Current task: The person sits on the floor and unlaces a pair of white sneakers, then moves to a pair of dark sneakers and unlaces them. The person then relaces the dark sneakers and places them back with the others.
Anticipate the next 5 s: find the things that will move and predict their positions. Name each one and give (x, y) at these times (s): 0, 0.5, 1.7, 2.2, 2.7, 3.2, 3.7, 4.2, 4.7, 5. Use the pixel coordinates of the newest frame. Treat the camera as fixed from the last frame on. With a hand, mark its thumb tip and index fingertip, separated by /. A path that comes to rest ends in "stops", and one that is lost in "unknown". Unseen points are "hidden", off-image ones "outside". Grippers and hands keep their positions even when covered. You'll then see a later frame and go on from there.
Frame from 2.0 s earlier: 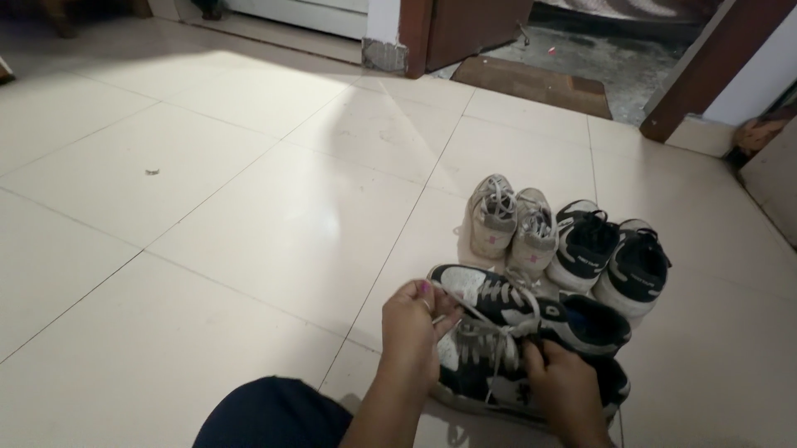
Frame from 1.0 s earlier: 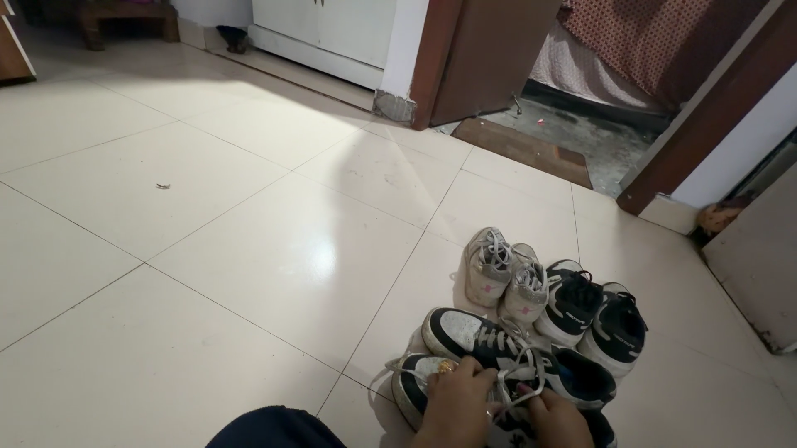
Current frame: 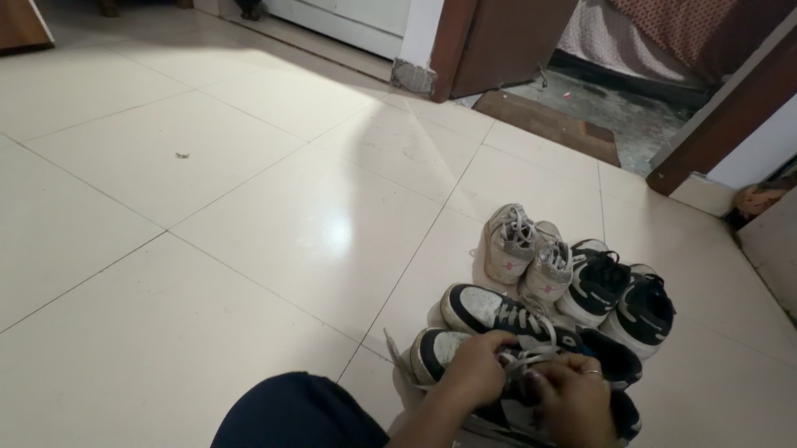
black and white sneaker with grey laces: (518, 386) (530, 385) (523, 396) (525, 402) (538, 385) (548, 350) (579, 367) (584, 396) (594, 386) (597, 381)
black and white sneaker with grey laces: (542, 330) (542, 330) (542, 330) (537, 333) (528, 329) (486, 320) (514, 335) (517, 347) stops
grey shoelace: (523, 361) (532, 362) (535, 374) (539, 357) (539, 357) (539, 357) (539, 357) (539, 357) (622, 392) (628, 382)
left hand: (502, 368)/(515, 340) (520, 391)/(532, 349) (542, 366)/(520, 376) (469, 358)/(468, 310) (479, 362)/(462, 316) (498, 365)/(475, 345) (492, 384)/(462, 339) (533, 432)/(539, 381) (550, 431)/(557, 402) (580, 416)/(581, 364)
right hand: (531, 376)/(536, 373) (573, 363)/(557, 372) (538, 391)/(535, 387) (572, 388)/(586, 346) (569, 347)/(551, 317) (525, 304)/(506, 298) (553, 328)/(529, 317) (593, 437)/(580, 389) (597, 420)/(607, 398) (599, 404)/(594, 399)

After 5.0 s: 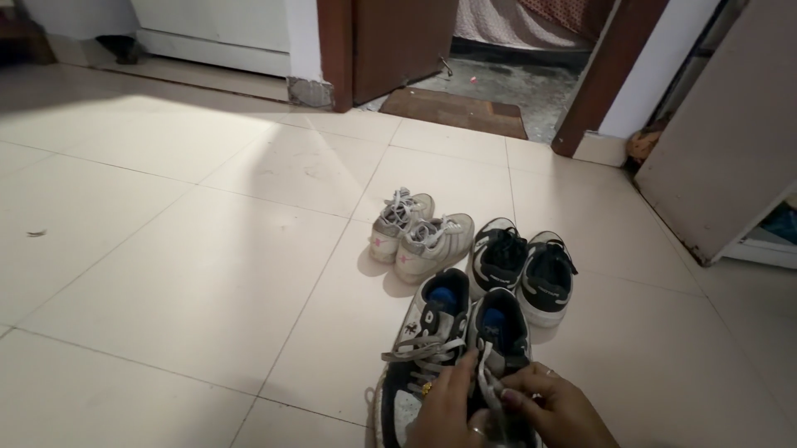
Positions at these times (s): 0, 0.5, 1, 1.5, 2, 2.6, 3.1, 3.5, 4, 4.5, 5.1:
grey shoelace: (489, 388) (482, 354) (492, 393) (485, 382) (459, 386) (442, 358) (440, 405) (476, 395) (407, 400) (511, 418) (550, 388)
left hand: (483, 419)/(478, 363) (440, 337)/(451, 345) (453, 408)/(451, 411) (499, 404)/(487, 405) (402, 323)/(414, 331) (393, 336)/(349, 323) (475, 442)/(494, 413) (490, 423)/(494, 405) (453, 350)/(455, 365) (486, 402)/(486, 388) (512, 396)/(504, 383)
right hand: (504, 398)/(501, 392) (516, 420)/(510, 409) (509, 421)/(504, 423) outside outside outside (528, 435)/(531, 442) (535, 416)/(539, 401) (529, 421)/(523, 397) (548, 442)/(533, 429) (538, 377)/(517, 365)

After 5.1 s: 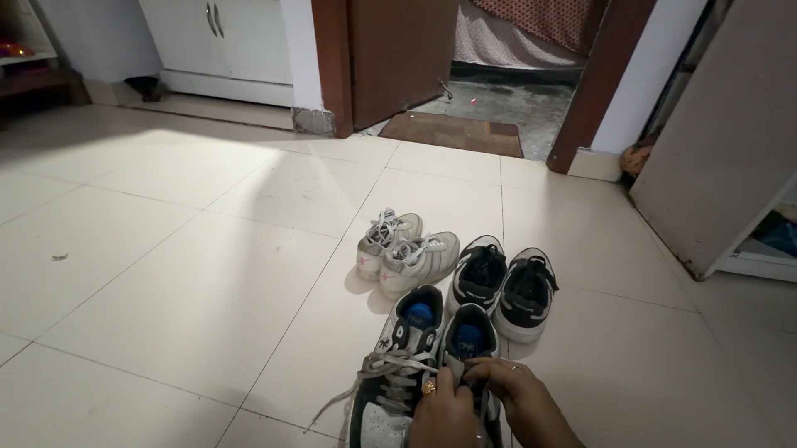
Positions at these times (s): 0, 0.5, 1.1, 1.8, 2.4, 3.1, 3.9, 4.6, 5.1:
black and white sneaker with grey laces: (473, 386) (474, 388) (478, 396) (474, 392) (483, 414) (467, 419) (475, 411) (465, 419) (458, 418)
grey shoelace: (476, 398) (490, 401) (501, 389) (494, 389) (501, 420) (467, 413) (486, 427) (463, 429) outside
left hand: (468, 411)/(462, 397) (464, 396)/(459, 389) (482, 381)/(473, 372) (462, 359)/(467, 361) (481, 394)/(478, 389) (465, 380)/(464, 387) (487, 428)/(478, 422) (459, 411)/(447, 431) (491, 431)/(497, 391)
right hand: (493, 390)/(472, 380) (494, 384)/(495, 388) (509, 387)/(515, 392) (500, 386)/(500, 395) (491, 384)/(487, 374) (492, 384)/(494, 379) (487, 399)/(499, 392) (481, 397)/(489, 393) (478, 400)/(485, 385)

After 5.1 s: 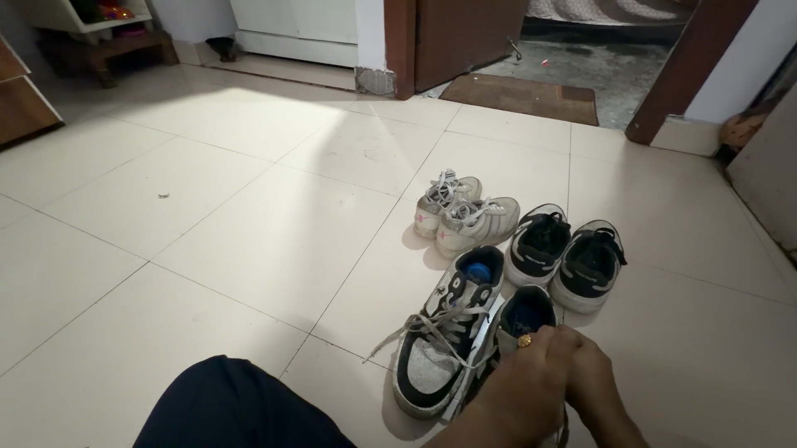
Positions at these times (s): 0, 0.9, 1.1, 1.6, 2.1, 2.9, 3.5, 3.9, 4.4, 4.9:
grey shoelace: (554, 404) (559, 373) (559, 373) (550, 386) (523, 352) (499, 373) (500, 371) (499, 368) (502, 362) (496, 366)
left hand: (551, 376)/(561, 341) (543, 376)/(537, 359) (541, 371)/(536, 351) (536, 365)/(529, 349) (489, 296)/(500, 297) (465, 400)/(488, 396) (487, 348)/(504, 314) (485, 346)/(502, 308) (478, 358)/(502, 336) (487, 355)/(500, 338)
right hand: (535, 352)/(543, 341) (548, 358)/(563, 346) (549, 358)/(561, 347) (550, 356)/(548, 361) (547, 352)/(545, 360) (532, 338)/(530, 309) (512, 340)/(518, 327) (509, 355)/(503, 341) (521, 343)/(520, 339) (499, 354)/(504, 335)

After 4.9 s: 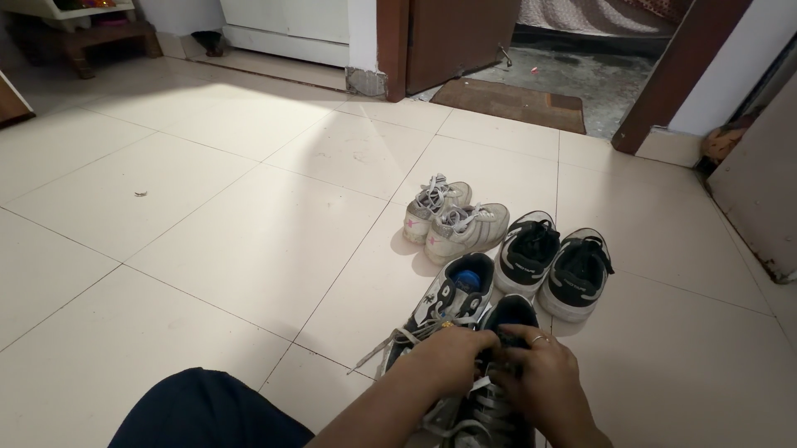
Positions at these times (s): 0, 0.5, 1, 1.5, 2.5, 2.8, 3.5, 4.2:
black and white sneaker with grey laces: (498, 386) (506, 385) (498, 395) (497, 395) (497, 414) (498, 398) (507, 377) (506, 392)
grey shoelace: (488, 386) (513, 360) (483, 390) (484, 385) (531, 367) (569, 359) (502, 391) (504, 359)
left hand: (478, 374)/(493, 355) (473, 374)/(489, 360) (476, 367)/(491, 361) (482, 369)/(490, 358) (489, 381)/(492, 359) (477, 373)/(480, 350) (485, 399)/(479, 373) (534, 274)/(571, 190)
right hand: (492, 372)/(496, 353) (552, 345)/(559, 352) (493, 364)/(494, 338) (511, 358)/(512, 343) (558, 338)/(567, 343) (623, 347)/(633, 325) (513, 395)/(516, 383) (508, 409)/(517, 394)

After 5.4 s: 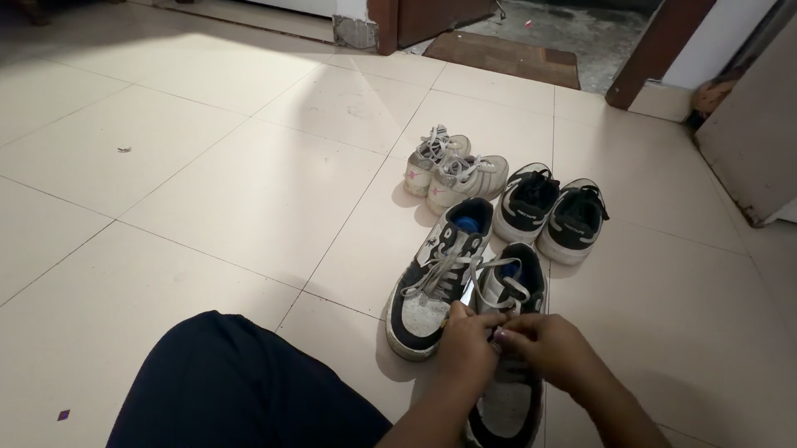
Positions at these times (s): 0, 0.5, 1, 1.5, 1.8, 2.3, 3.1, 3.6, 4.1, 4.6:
black and white sneaker with grey laces: (508, 348) (509, 356) (515, 357) (518, 355) (512, 359) (507, 338) (503, 318) (492, 346) (485, 343) (488, 341)
grey shoelace: (504, 324) (503, 329) (510, 332) (507, 339) (500, 341) (485, 342) (503, 309) (486, 341) (475, 336) (464, 317)
left hand: (503, 342)/(506, 318) (506, 352)/(512, 330) (511, 356)/(510, 332) (504, 340)/(510, 326) (497, 331)/(497, 325) (477, 339)/(477, 329) (467, 332)/(464, 328) (477, 323)/(467, 318) (461, 317)/(464, 319) (440, 322)/(458, 323)
right hand: (503, 335)/(507, 339) (504, 341)/(499, 346) (506, 356)/(499, 359) (521, 328)/(517, 319) (492, 341)/(498, 320) (489, 328)/(491, 310) (544, 274)/(548, 269) (502, 303)/(515, 307) (478, 315)/(489, 325) (479, 309)/(488, 320)

